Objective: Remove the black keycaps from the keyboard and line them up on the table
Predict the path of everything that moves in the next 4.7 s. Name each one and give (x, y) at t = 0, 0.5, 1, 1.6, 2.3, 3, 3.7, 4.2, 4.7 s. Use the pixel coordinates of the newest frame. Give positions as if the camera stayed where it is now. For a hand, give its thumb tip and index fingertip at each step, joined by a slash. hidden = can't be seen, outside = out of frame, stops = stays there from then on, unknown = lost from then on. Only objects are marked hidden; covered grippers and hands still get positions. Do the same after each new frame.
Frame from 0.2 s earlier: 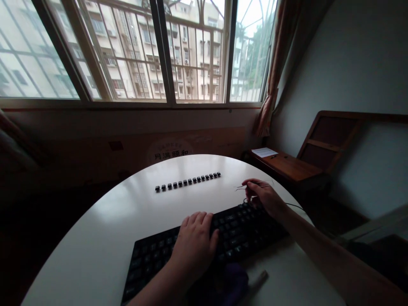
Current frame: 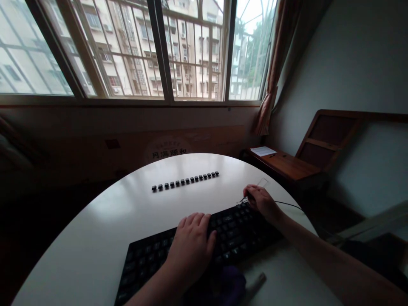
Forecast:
wire keycap puller: (252, 193) (249, 192) (251, 194) (240, 226) (256, 230) hidden hidden hidden hidden
black keycap: hidden (240, 206) (240, 205) (225, 216) (215, 222) (223, 228) (224, 171) (221, 173) (221, 173)
left hand: (213, 231)/(213, 218) (213, 231)/(213, 218) (214, 231)/(213, 217) (220, 233)/(218, 216) (217, 228)/(215, 235) (223, 237)/(223, 240) (226, 243)/(219, 219) stops
right hand: (246, 188)/(245, 197) (241, 187)/(243, 195) (243, 192)/(245, 202) (247, 240)/(242, 241) (249, 227)/(235, 224) (229, 241)/(223, 232) (225, 174)/(224, 173) (222, 176)/(221, 174) (222, 173)/(221, 169)

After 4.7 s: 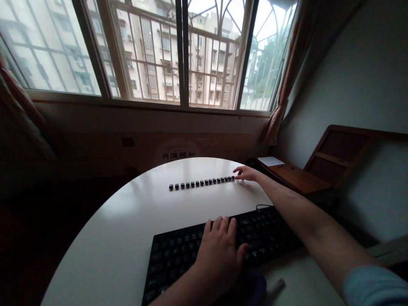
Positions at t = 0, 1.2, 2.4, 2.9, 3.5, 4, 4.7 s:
wire keycap puller: hidden (270, 196) (276, 199) (268, 240) (290, 241) hidden hidden
black keycap: hidden (260, 208) (261, 203) (247, 232) (238, 225) (248, 234) (247, 176)
left hand: (246, 245)/(236, 220) (241, 243)/(235, 219) (241, 242)/(235, 218) (250, 238)/(250, 231) (244, 231)/(244, 237) (253, 244)/(250, 247) (235, 235)/(229, 217)
right hand: (235, 178)/(233, 173) (266, 192)/(266, 198) (276, 195)/(273, 200) (278, 256)/(275, 261) (274, 231)/(266, 227) (260, 241)/(253, 236) (247, 179)/(246, 177)

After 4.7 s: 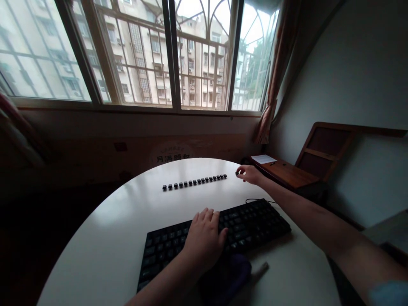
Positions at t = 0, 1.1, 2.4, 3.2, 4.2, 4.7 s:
wire keycap puller: hidden hidden (217, 188) (170, 215) (169, 222) (170, 220)
black keycap: (238, 173) (228, 175) hidden (229, 177) stops
right hand: (238, 176)/(237, 174) (229, 175)/(229, 171) (217, 177)/(214, 188) (162, 218)/(165, 228) (165, 227)/(163, 232) (166, 224)/(163, 231)

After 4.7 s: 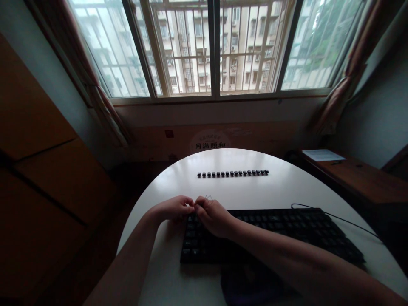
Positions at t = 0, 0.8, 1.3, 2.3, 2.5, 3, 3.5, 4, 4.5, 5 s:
wire keycap puller: (201, 205) (205, 198) (208, 193) (210, 193) (209, 193) (208, 194) (208, 195) (208, 195) (208, 194) (211, 193)
black keycap: (193, 215) (194, 206) (198, 195) (195, 177) stops
left hand: (196, 212)/(194, 213) (197, 198)/(195, 204) (199, 198)/(199, 196) (198, 177)/(194, 176) (197, 180)/(197, 178) (197, 182)/(199, 177) (197, 181)/(199, 179) (197, 180)/(199, 179) (196, 180)/(198, 176) (197, 181)/(193, 180)
right hand: (197, 208)/(195, 213) (204, 195)/(202, 202) (206, 191)/(203, 193) (209, 187)/(206, 194) (208, 189)/(206, 195) (206, 192)/(205, 198) (206, 193)/(205, 199) (206, 193)/(204, 198) (207, 192)/(206, 198) (209, 188)/(209, 195)

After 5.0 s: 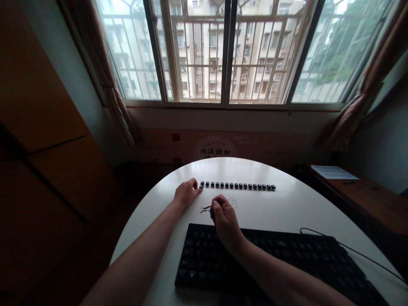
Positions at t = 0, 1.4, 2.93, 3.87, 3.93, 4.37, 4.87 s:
wire keycap puller: (215, 207) (208, 214) (217, 203) (215, 202) stops
black keycap: hidden (201, 232) (204, 207) (198, 185) (199, 183) (191, 178) (197, 168)
left hand: (200, 189)/(196, 189) (202, 222)/(189, 218) (206, 201)/(207, 207) (201, 187)/(201, 184) (200, 186)/(200, 183) (191, 179)/(194, 177) (198, 170)/(197, 166)
right hand: (213, 202)/(213, 209) (203, 213)/(203, 220) (214, 203)/(213, 206) (213, 200)/(212, 202) (213, 200)/(212, 202) stops

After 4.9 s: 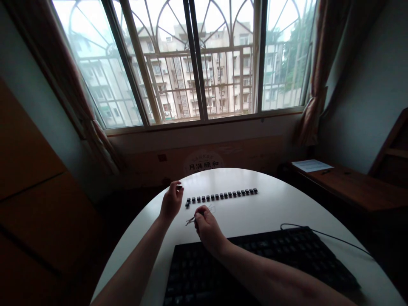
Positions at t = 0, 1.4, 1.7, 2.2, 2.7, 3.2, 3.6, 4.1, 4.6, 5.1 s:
wire keycap puller: (198, 216) (202, 217) (202, 217) (203, 217) (202, 213) (200, 232) (199, 234) (196, 247) (210, 222) (211, 219)
black keycap: (180, 187) (193, 206) (193, 206) (193, 205) (191, 208) stops
black keycap: hidden hidden hidden hidden hidden (195, 256) (195, 256) (197, 244) (199, 233) (200, 218)
left hand: (182, 189)/(181, 185) (193, 208)/(197, 206) (193, 208)/(196, 204) (194, 207)/(196, 203) (174, 187)/(178, 188) (201, 218)/(202, 226) (204, 225)/(203, 231) (204, 226)/(205, 228) (201, 221)/(203, 227) (200, 215)/(200, 225)
right hand: (195, 215)/(196, 217) (199, 214)/(200, 218) (200, 214)/(201, 218) (200, 214)/(201, 218) (202, 208)/(203, 210) (195, 227)/(196, 233) (194, 237)/(196, 241) (190, 258)/(190, 257) (208, 217)/(209, 225) (209, 219)/(209, 221)

